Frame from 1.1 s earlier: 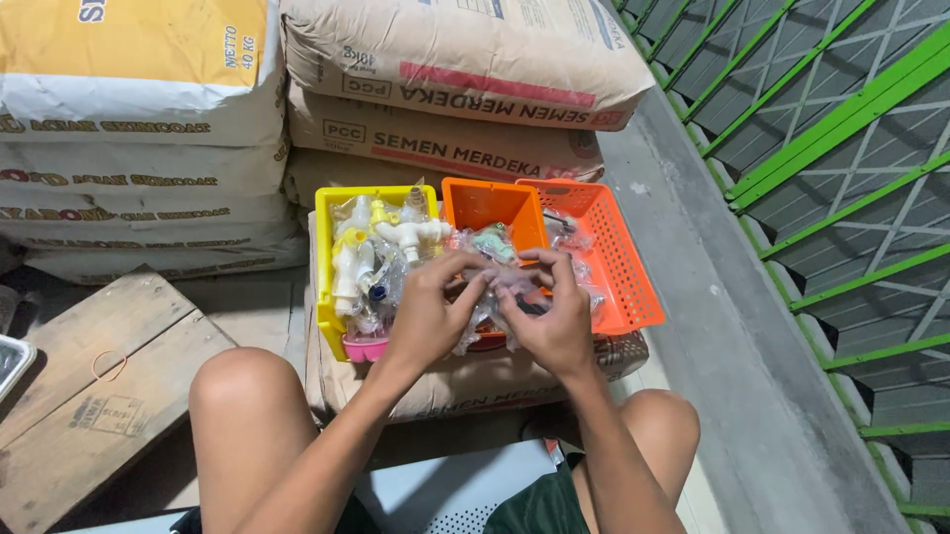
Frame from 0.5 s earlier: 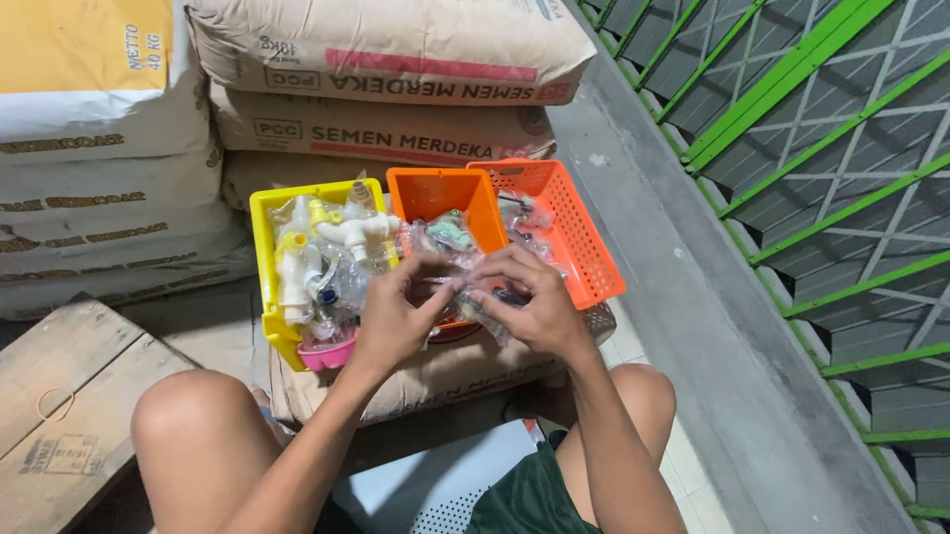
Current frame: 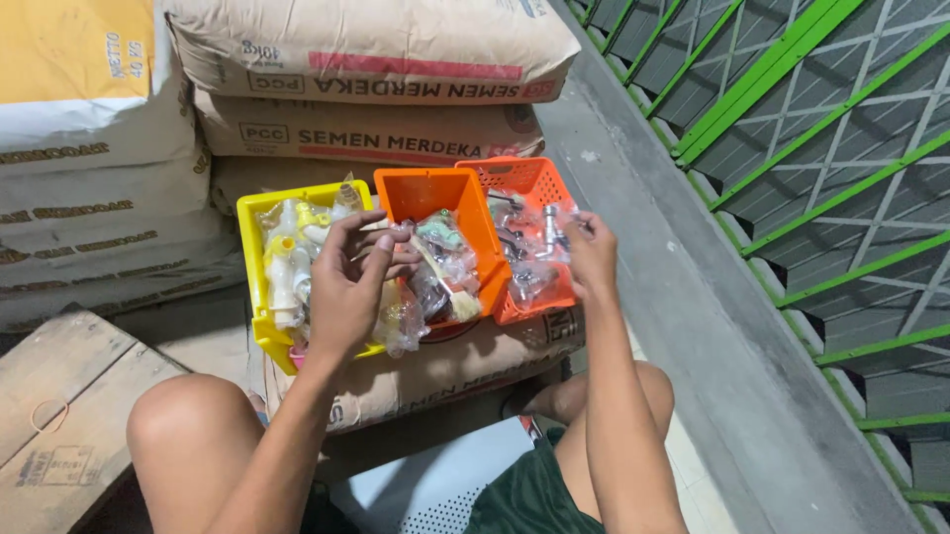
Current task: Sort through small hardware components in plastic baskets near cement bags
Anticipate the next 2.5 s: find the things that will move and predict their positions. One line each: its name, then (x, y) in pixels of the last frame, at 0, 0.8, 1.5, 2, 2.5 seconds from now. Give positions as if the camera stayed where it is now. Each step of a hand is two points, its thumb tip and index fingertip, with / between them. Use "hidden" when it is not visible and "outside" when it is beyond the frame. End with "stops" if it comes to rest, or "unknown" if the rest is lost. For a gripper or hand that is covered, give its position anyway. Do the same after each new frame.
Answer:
chrome metal fitting in clear plastic bag: (551, 233) (515, 240) stops
mint green plastic tap in clear bag: (439, 234) (439, 234) (434, 230) (443, 216) (416, 270)
left hand: (385, 239)/(379, 213) (322, 215)/(329, 200) unknown
right hand: (559, 218)/(565, 212) (457, 282)/(442, 251) (445, 249)/(446, 225) (495, 198)/(478, 189) (475, 269)/(469, 250)

